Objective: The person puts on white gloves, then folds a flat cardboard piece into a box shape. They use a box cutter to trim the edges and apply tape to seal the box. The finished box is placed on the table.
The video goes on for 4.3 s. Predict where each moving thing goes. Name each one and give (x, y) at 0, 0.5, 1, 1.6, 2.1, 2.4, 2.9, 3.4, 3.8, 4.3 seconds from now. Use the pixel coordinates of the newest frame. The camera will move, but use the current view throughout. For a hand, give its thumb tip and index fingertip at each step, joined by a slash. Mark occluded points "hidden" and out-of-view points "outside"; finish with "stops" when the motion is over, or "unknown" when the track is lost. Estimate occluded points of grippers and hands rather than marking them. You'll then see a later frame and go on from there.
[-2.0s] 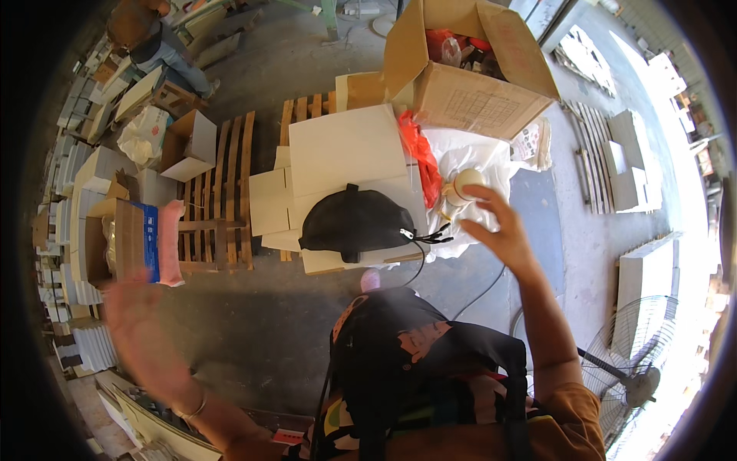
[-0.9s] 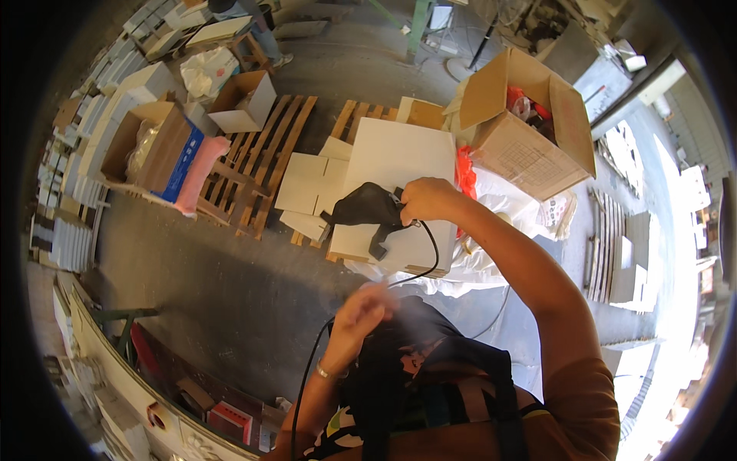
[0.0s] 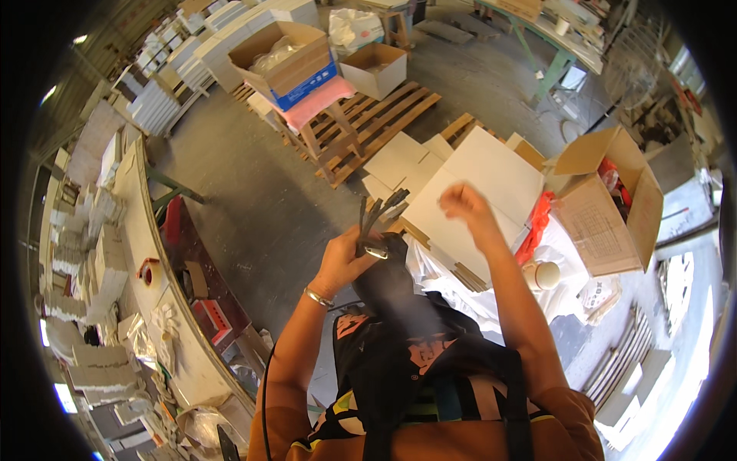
black waist bag: (383, 274) (336, 265) (280, 286) (220, 257) (198, 308) (205, 366) (285, 432) (280, 408) (284, 413) hidden
left hand: (380, 255)/(376, 240) (323, 258)/(316, 244) (290, 292)/(284, 261) (235, 285)/(235, 272) (148, 355)/(160, 345) (176, 436)/(162, 432) outside (184, 447)/(200, 444) (210, 382)/(219, 380) (266, 341)/(264, 332)
right hand: (442, 204)/(439, 198) (345, 270)/(351, 254) (248, 267)/(260, 276) (203, 273)/(216, 285) (411, 236)/(415, 243) (474, 265)/(479, 270) (448, 274)/(449, 278) (449, 282)/(449, 286) (456, 271)/(455, 274) (462, 267)/(459, 269)

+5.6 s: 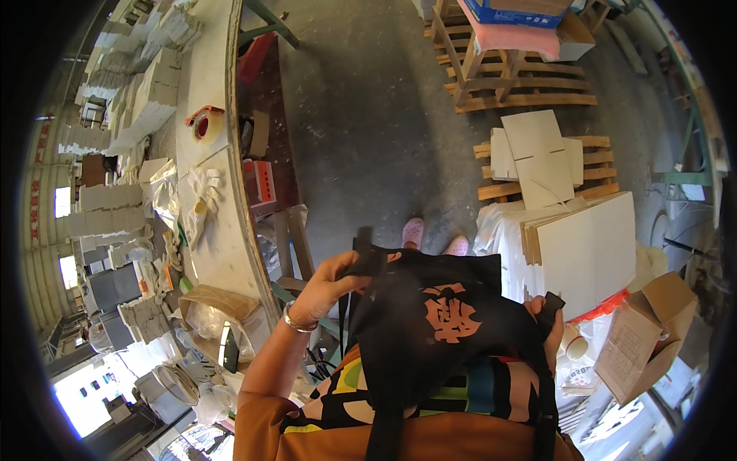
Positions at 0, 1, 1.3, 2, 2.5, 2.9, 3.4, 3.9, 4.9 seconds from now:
left hand: (367, 281)/(368, 277) (412, 289)/(418, 298) (407, 271)/(415, 279) (453, 282)/(455, 289) (458, 282)/(461, 290) (466, 289)/(465, 299) (459, 293)/(453, 302) (422, 201)/(414, 208) (558, 234)/(557, 202)
right hand: (562, 298)/(534, 311) (460, 292)/(459, 297) (456, 292)/(456, 297) (487, 293)/(481, 303) (501, 288)/(495, 302) (493, 286)/(484, 289) (468, 278)/(461, 274) (557, 292)/(569, 297) (591, 312)/(588, 306)

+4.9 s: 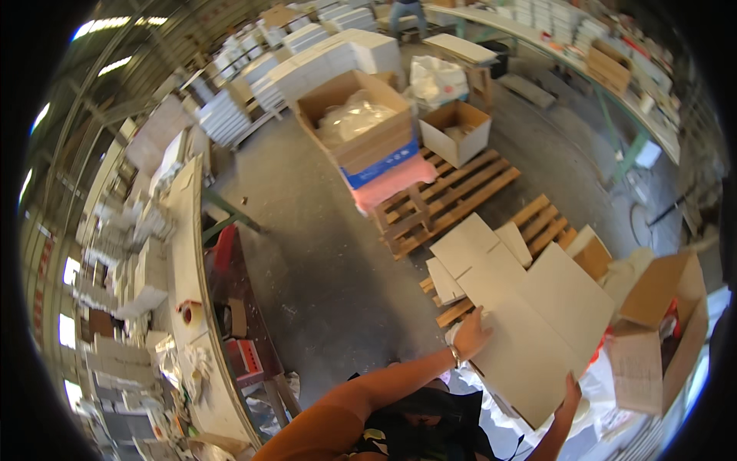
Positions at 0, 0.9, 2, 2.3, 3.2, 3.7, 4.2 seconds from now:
flat white cardboard box: (541, 332) (240, 218) (145, 233) (139, 233) (182, 297) (170, 300) (170, 300)
red tape dispenser: (190, 313) (190, 313) (200, 307) (196, 287) (182, 264) stops
white work glove: (197, 362) (197, 362) (197, 362) (197, 362) (197, 362) (191, 348) (169, 332)
left hand: (494, 334)/(485, 306) (246, 358)/(241, 354) (212, 317)/(210, 324) (208, 295)/(206, 300) (227, 361)/(218, 371) (207, 353)/(204, 357) (187, 339)/(193, 346)
right hand: (569, 376)/(568, 371) (292, 241)/(286, 209) (154, 204)/(155, 202) (147, 203)/(147, 199) (165, 267)/(166, 264) (186, 327)/(180, 326) (192, 334)/(190, 329)

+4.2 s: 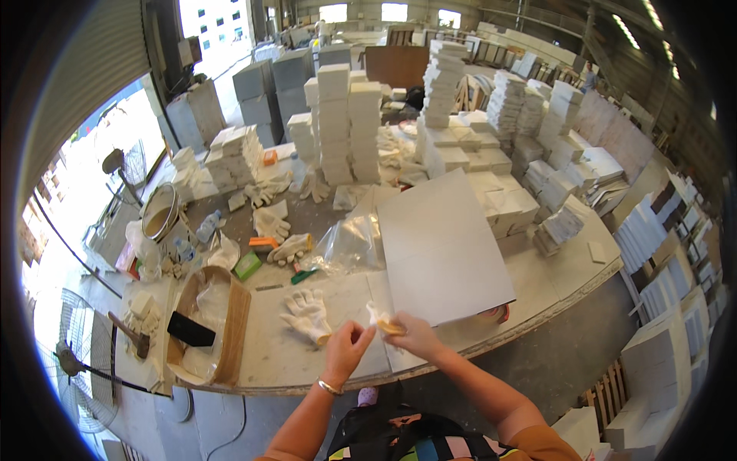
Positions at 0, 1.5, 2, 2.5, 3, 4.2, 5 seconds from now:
white work glove: (381, 320) (431, 371) (424, 363) (420, 371) (449, 382) (429, 348) (419, 350)
left hand: (374, 331)/(364, 336) (425, 369)/(414, 373) (429, 378)/(418, 383) (439, 388)/(428, 391) (452, 365)/(448, 371) (431, 362)/(419, 369) (455, 373)/(441, 375)
right hand: (383, 339)/(392, 328) (447, 375)/(443, 364) (435, 390)/(428, 385) (443, 383)/(430, 371) (460, 384)/(457, 383) (442, 380)/(433, 370) (415, 342)/(397, 326)

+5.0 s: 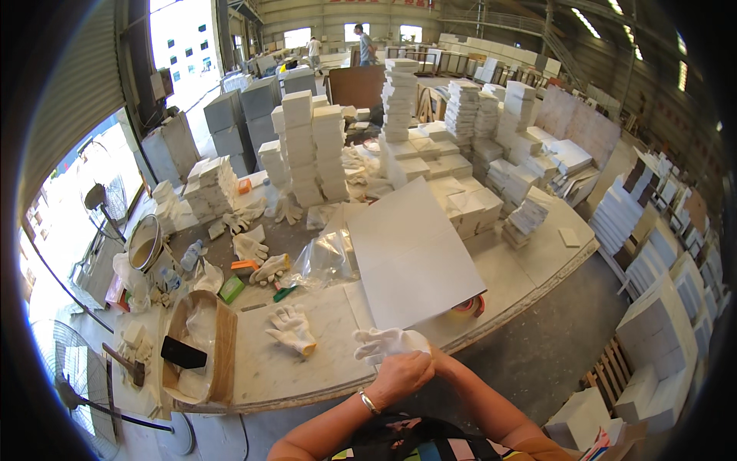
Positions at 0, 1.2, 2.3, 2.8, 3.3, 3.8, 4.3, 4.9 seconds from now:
white work glove: (394, 343) (392, 347) (395, 403) (357, 347) (396, 318) (396, 328) (373, 341) (367, 353)
left hand: (435, 364)/(423, 368) (406, 361)/(384, 358) (399, 387)/(398, 393) (412, 372)/(396, 369) (416, 357)/(403, 356) (429, 378)/(422, 376) (406, 369)/(388, 369) (406, 371)/(387, 373)
right hand: (391, 339)/(372, 326) (373, 368)/(365, 355) (372, 397)/(369, 395) (342, 342)/(327, 326) (386, 297)/(370, 285) (368, 318)/(357, 308) (345, 359)/(343, 329) (347, 372)/(337, 344)

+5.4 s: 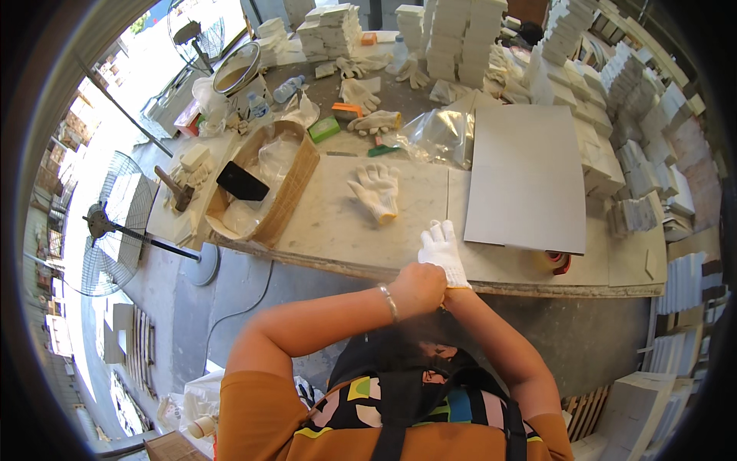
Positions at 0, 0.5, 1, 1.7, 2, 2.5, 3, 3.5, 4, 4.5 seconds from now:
white work glove: (442, 254) (424, 269) (421, 252) (484, 215) (488, 215) (514, 206) (502, 209) (506, 232) (492, 226) (429, 220)
left hand: (438, 290)/(429, 288) (467, 291)/(459, 300) (476, 295)/(466, 295) (480, 245)/(469, 255) (479, 239)/(468, 252) (493, 264)/(477, 263) (492, 252)/(477, 261) (497, 266)/(485, 271) (502, 284)/(488, 287) (382, 245)/(375, 248)
right hand: (422, 257)/(427, 248) (397, 284)/(385, 259) (394, 250)/(393, 231) (524, 186)/(490, 162) (516, 184)/(498, 168) (554, 174)/(527, 162) (508, 180)/(499, 153) (496, 187)/(491, 195) (509, 187)/(473, 179) (404, 216)/(398, 197)

